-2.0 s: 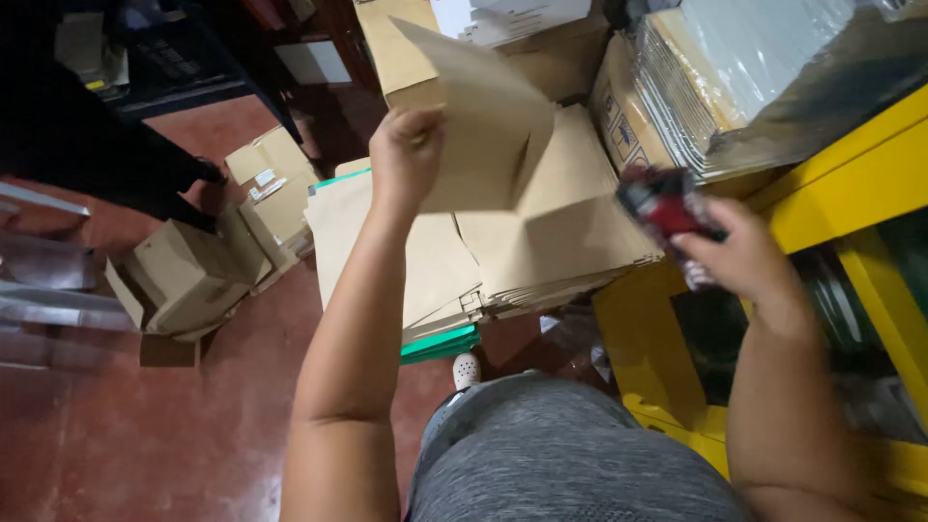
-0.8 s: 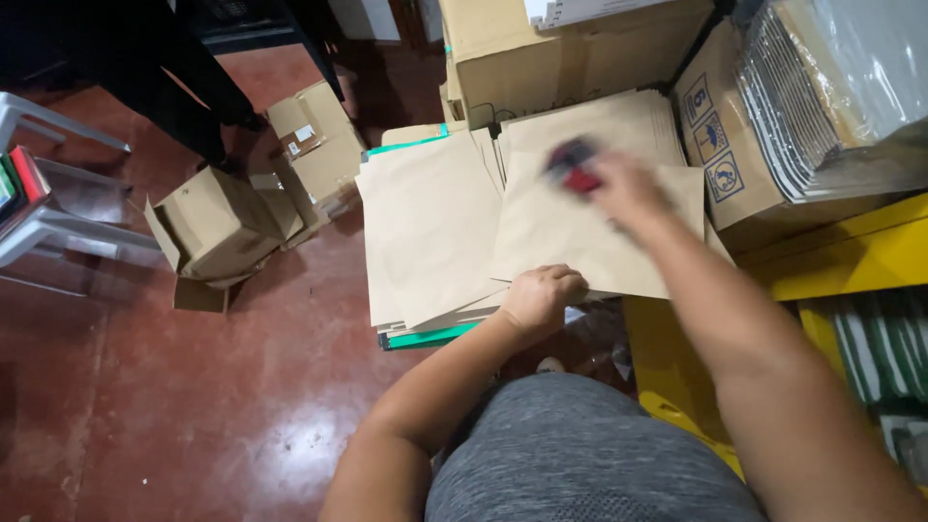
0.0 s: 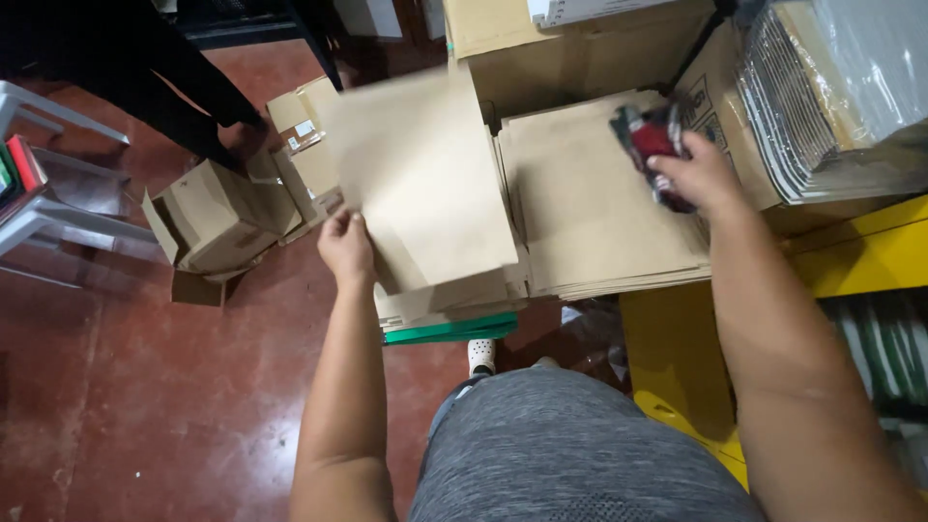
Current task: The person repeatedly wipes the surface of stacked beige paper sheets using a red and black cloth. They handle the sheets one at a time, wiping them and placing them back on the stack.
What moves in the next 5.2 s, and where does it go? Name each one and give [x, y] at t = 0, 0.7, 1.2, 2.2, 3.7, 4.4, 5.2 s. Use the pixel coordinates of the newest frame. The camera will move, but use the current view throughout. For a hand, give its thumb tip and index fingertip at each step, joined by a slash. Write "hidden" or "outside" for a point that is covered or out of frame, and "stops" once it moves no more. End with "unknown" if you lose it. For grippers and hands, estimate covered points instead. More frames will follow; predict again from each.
red and black cloth: [652, 145] [569, 209] [541, 181] [546, 210] [587, 170] [521, 220] [744, 150]
beige paper sheet: [423, 181] [426, 222] stops
beige paper sheet: [597, 196] [597, 196] [597, 196] [594, 185] [596, 223] [596, 216] [573, 161]
left hand: [357, 214]/[349, 206] [517, 234]/[503, 216] [535, 234]/[514, 207] [517, 224]/[506, 205] [585, 288]/[598, 284] [575, 282]/[587, 283] [503, 185]/[526, 171]
right hand: [648, 173]/[667, 150] [587, 230]/[587, 196] [554, 204]/[553, 174] [564, 244]/[565, 216] [595, 203]/[596, 182] [542, 241]/[529, 211] [735, 174]/[755, 148]

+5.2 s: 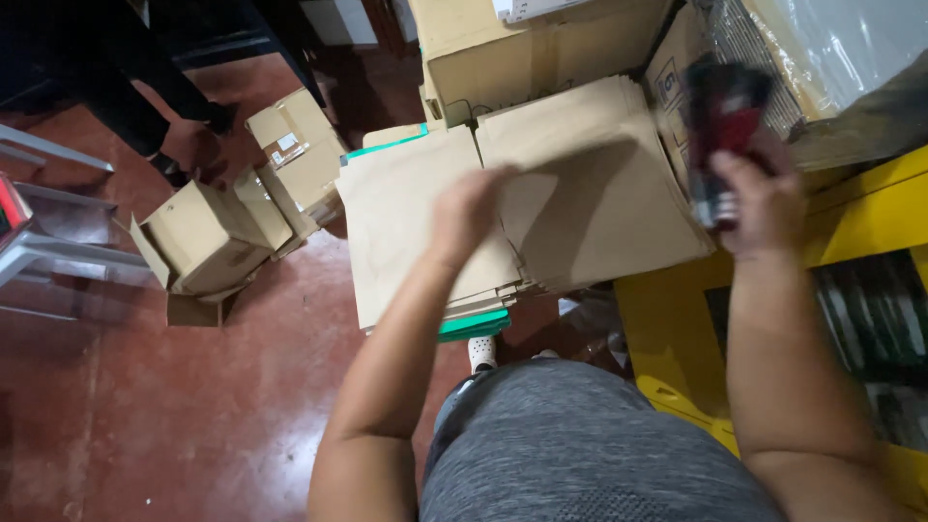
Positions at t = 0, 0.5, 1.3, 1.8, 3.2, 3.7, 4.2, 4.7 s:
red and black cloth: [725, 133] [681, 138] [546, 218] [523, 193] [633, 179] [628, 217] [586, 114] [477, 165]
beige paper sheet: [558, 157] [408, 204] [418, 212] stops
beige paper sheet: [587, 203] [587, 203] [587, 203] [583, 152] [589, 166] [575, 177] [563, 144] [569, 134]
left hand: [490, 186]/[512, 170] [361, 248]/[349, 240] [474, 236]/[476, 213] [530, 227]/[513, 213] [523, 210]/[518, 214] [517, 208]/[513, 212] [518, 203]/[517, 208] [516, 211]/[515, 212]
right hand: [718, 157]/[735, 131] [679, 159]/[686, 139] [570, 242]/[564, 215] [540, 218]/[537, 183] [639, 213]/[652, 184] [638, 250]/[643, 230] [599, 141]/[599, 112] [493, 179]/[489, 160]

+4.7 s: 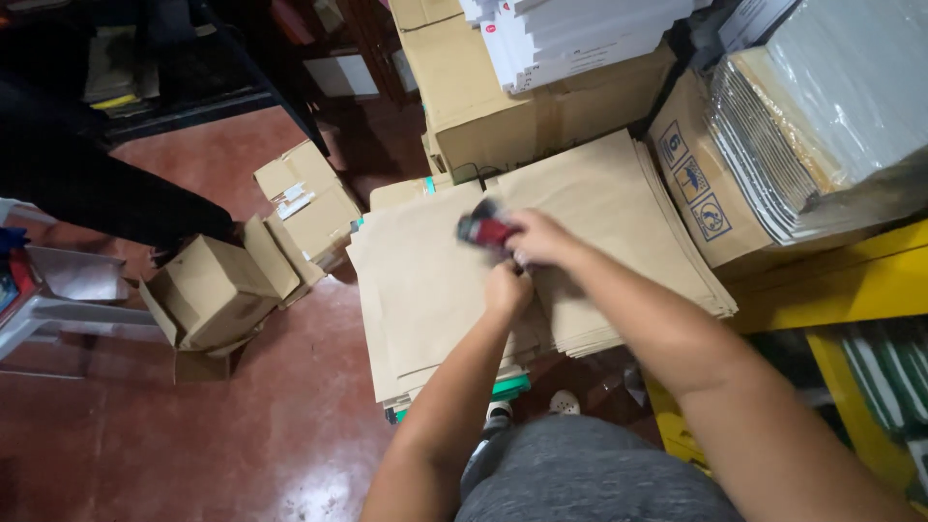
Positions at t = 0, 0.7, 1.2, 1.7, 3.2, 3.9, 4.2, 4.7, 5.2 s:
red and black cloth: [489, 231] [863, 146] [533, 271] [580, 222] [683, 249] [661, 258] [640, 263] [583, 269] [533, 219]
beige paper sheet: [594, 235] [612, 243] [610, 285] [598, 273] [420, 283] [435, 289] [436, 298] [427, 303] [427, 303]
left hand: [528, 271]/[527, 272] [617, 319]/[596, 303] [592, 346]/[601, 339] [603, 342]/[608, 333] [372, 309]/[363, 307] [386, 307]/[370, 309] [386, 322]/[358, 303] [552, 306]/[521, 283] [544, 304]/[531, 281]
right hand: [505, 244]/[500, 224] [856, 194]/[876, 137] [550, 289]/[538, 262] [595, 254]/[597, 225] [677, 272]/[689, 258] [655, 275]/[664, 259] [646, 282]/[655, 254] [598, 299]/[598, 266] [556, 242]/[546, 214]

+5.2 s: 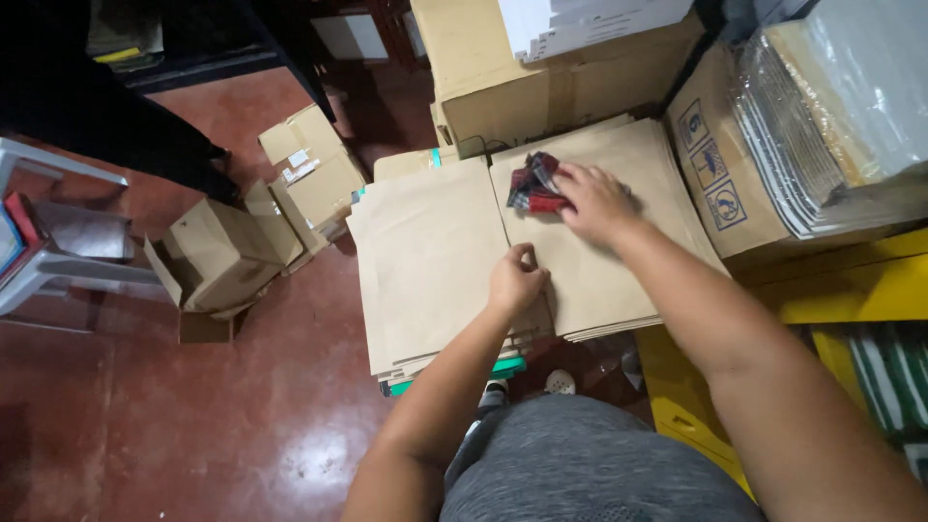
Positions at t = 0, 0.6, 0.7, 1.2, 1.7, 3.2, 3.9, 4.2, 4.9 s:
red and black cloth: [538, 186] [542, 227] [615, 190] [662, 279] [749, 272] [693, 138] [689, 168] [596, 230] [520, 222]
beige paper sheet: [602, 225] [598, 219] [593, 224] [593, 226] [592, 185] [591, 227] [437, 264] [425, 265] [425, 265]
beige paper sheet: hidden hidden hidden hidden [640, 294] [640, 294] [640, 294] [640, 294] [587, 248]
left hand: [545, 273]/[533, 250] [543, 265]/[535, 259] [540, 266]/[528, 257] [539, 265]/[529, 248] [516, 191]/[533, 167] [545, 261]/[555, 238] [373, 286]/[367, 271] [444, 271]/[436, 247] [524, 267]/[497, 244]
right hand: [561, 210]/[552, 181] [564, 246]/[556, 228] [630, 222]/[630, 199] [683, 316]/[681, 298] [760, 302]/[764, 276] [697, 154]/[708, 128] [684, 189]/[688, 160] [610, 264]/[617, 239] [545, 246]/[533, 220]

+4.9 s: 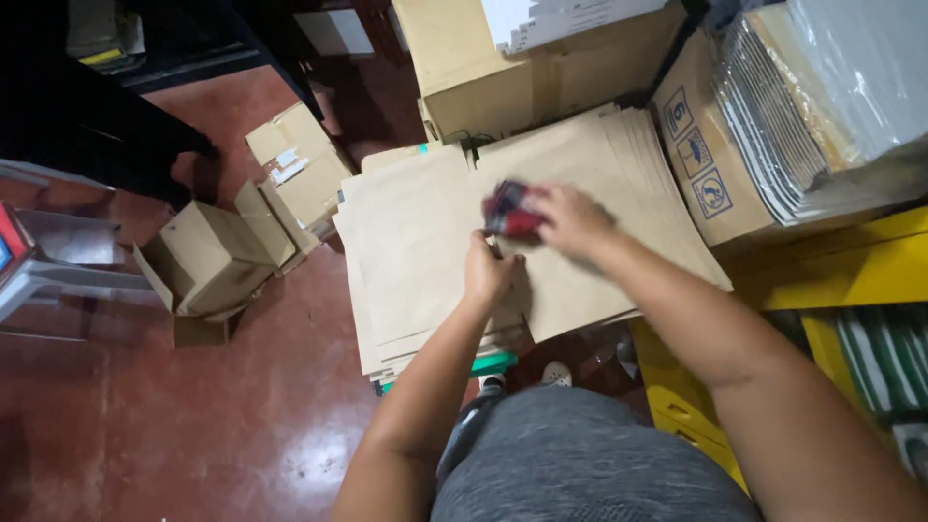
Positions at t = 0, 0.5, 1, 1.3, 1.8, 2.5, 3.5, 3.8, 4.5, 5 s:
red and black cloth: [512, 212] [489, 212] [554, 255] [649, 251] [754, 218] [563, 212] [666, 289] [818, 180] [622, 215] [573, 175]
beige paper sheet: [573, 225] [576, 219] [588, 220] [580, 227] [606, 157] [590, 268] [585, 243] [483, 158] [420, 253] [420, 253]
left hand: [518, 257]/[491, 235] [514, 245]/[494, 234] [517, 245]/[494, 223] [527, 250]/[498, 229] [507, 158]/[496, 206] [568, 324]/[586, 312] [565, 303]/[579, 285] [407, 212]/[411, 200] [460, 245]/[450, 227] [535, 256]/[506, 233]
right hand: [538, 234]/[525, 209] [509, 240]/[500, 212] [587, 286]/[575, 273] [665, 286]/[664, 266] [745, 235]/[758, 224] [580, 227]/[580, 214] [691, 313]/[688, 283] [800, 223]/[831, 203] [628, 246]/[646, 232] [570, 208]/[581, 187]

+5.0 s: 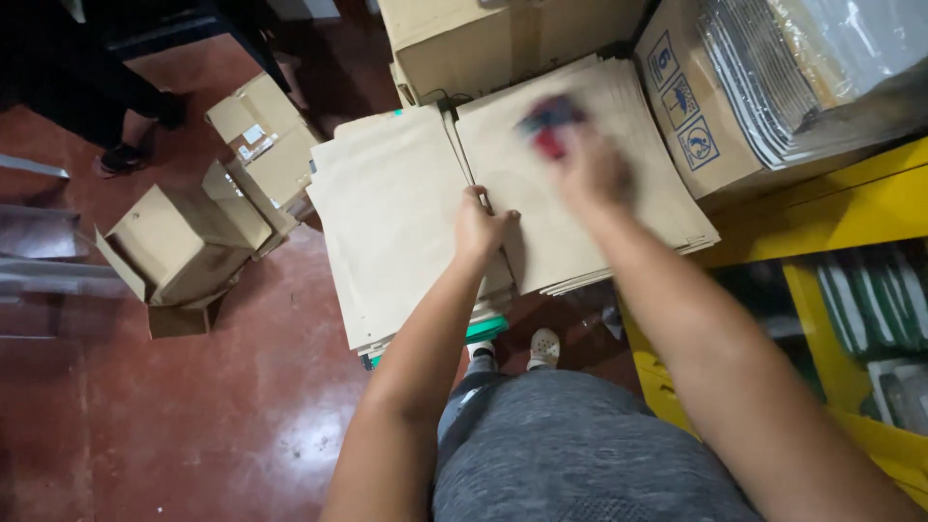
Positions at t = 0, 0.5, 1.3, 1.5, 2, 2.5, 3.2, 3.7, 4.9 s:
red and black cloth: [551, 128] [546, 80] [559, 244] [641, 186] [525, 96] [533, 154] [681, 86] [565, 67] [559, 114]
beige paper sheet: [566, 177] [566, 177] [557, 182] [552, 176] [547, 163] [558, 158] [559, 158] [554, 153] [519, 172]
left hand: [515, 216]/[485, 193] [509, 213]/[487, 202] [486, 183]/[482, 197] [485, 189]/[481, 201] [501, 197]/[492, 210] [520, 166]/[521, 180] [507, 201]/[498, 189] [514, 215]/[497, 207] [559, 195]/[552, 165]
right hand: [549, 163]/[560, 141] [533, 93]/[554, 85] [600, 265]/[572, 241] [660, 222]/[667, 201] [534, 121]/[544, 107] [513, 224]/[549, 160] [647, 141]/[705, 90] [568, 102]/[584, 69] [532, 152]/[553, 134]

